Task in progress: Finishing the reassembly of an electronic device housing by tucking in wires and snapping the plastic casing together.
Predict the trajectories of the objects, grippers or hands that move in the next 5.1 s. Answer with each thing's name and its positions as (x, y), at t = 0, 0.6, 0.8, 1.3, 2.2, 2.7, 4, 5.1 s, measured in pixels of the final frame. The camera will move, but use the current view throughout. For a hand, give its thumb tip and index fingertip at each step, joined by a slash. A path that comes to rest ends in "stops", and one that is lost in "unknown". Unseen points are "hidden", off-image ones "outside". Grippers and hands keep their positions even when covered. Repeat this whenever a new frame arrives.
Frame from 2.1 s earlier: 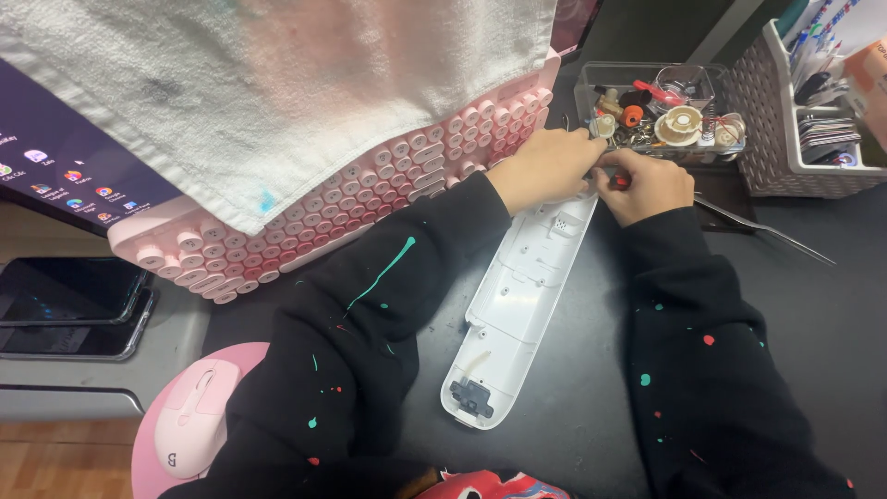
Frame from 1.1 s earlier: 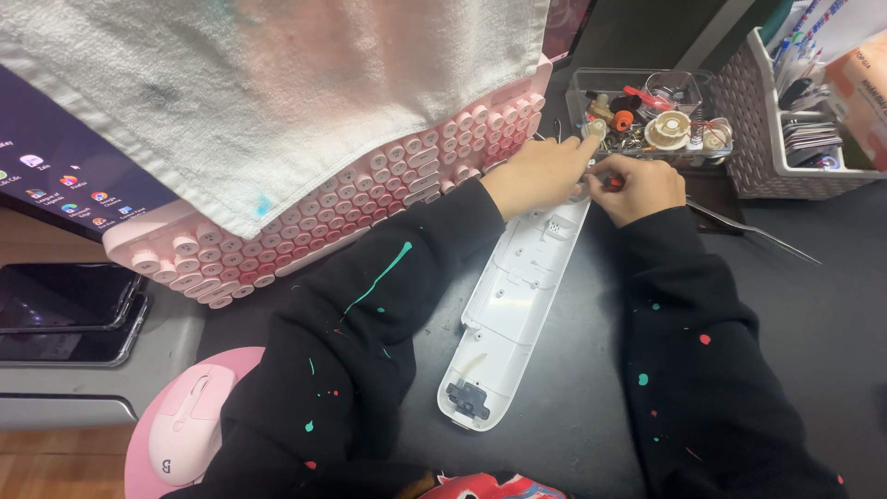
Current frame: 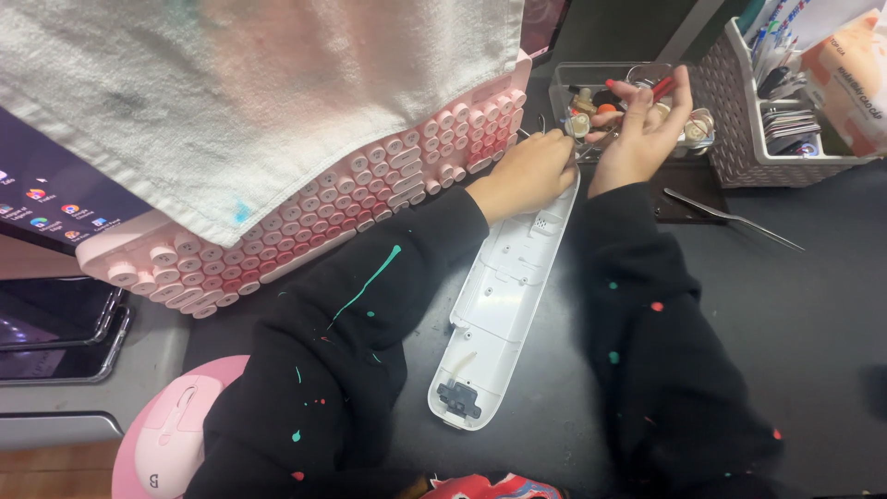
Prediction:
red-handled screwdriver: (646, 97) (659, 110) (663, 108) (654, 106) (637, 107) (625, 105) stops
right hand: (649, 85)/(680, 68) (656, 97)/(689, 83) (660, 95)/(694, 80) (646, 98)/(683, 74) (632, 106)/(675, 72) (605, 107)/(656, 75) (606, 112)/(660, 80) (607, 120)/(654, 87)

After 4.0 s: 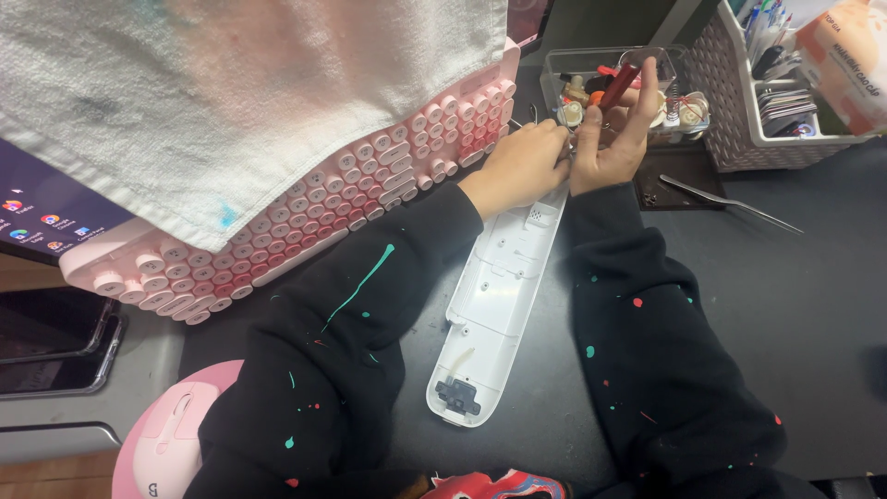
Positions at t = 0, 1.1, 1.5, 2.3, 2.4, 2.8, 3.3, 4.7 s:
right hand: (596, 101)/(650, 66) (598, 109)/(644, 73) (593, 105)/(648, 73) (603, 112)/(652, 70) (603, 113)/(655, 70) (599, 112)/(649, 69) (587, 105)/(640, 70) (586, 110)/(633, 73)

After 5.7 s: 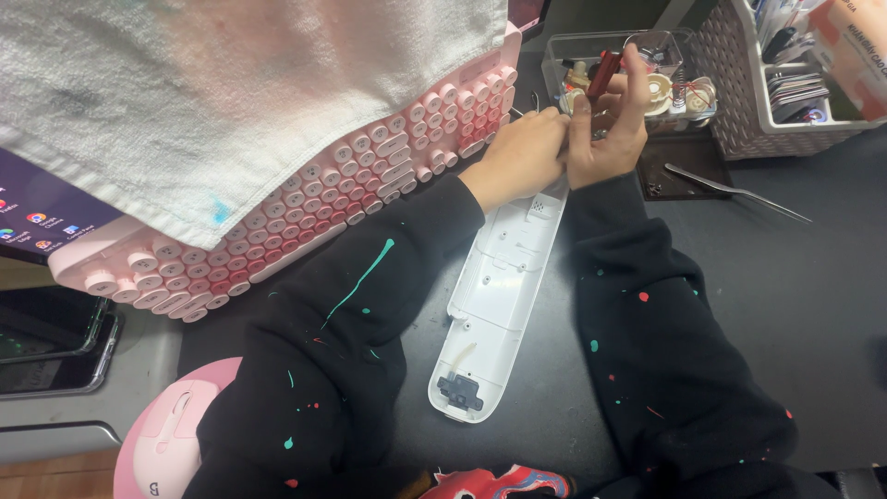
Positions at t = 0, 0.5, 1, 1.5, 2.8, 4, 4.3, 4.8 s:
right hand: (580, 92)/(628, 54) (580, 93)/(623, 61) (580, 92)/(623, 65) (599, 101)/(627, 61) (603, 101)/(642, 57) (600, 103)/(639, 55) (595, 99)/(645, 54) (589, 99)/(638, 57)

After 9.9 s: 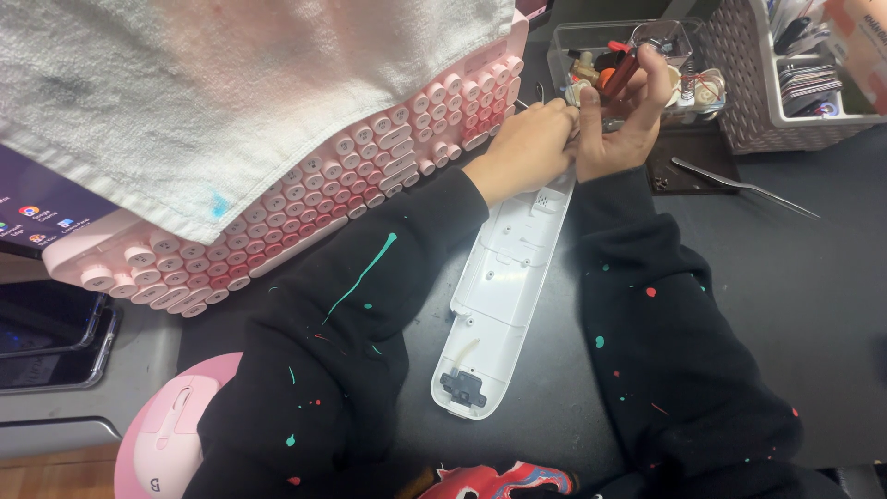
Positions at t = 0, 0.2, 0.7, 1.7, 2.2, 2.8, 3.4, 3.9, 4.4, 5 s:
right hand: (588, 84)/(640, 54) (602, 88)/(645, 52) (601, 84)/(646, 52) (608, 100)/(650, 51) (604, 87)/(659, 44) (585, 84)/(639, 53) (605, 98)/(644, 50) (594, 88)/(654, 48) (591, 88)/(641, 51) (595, 94)/(645, 50)

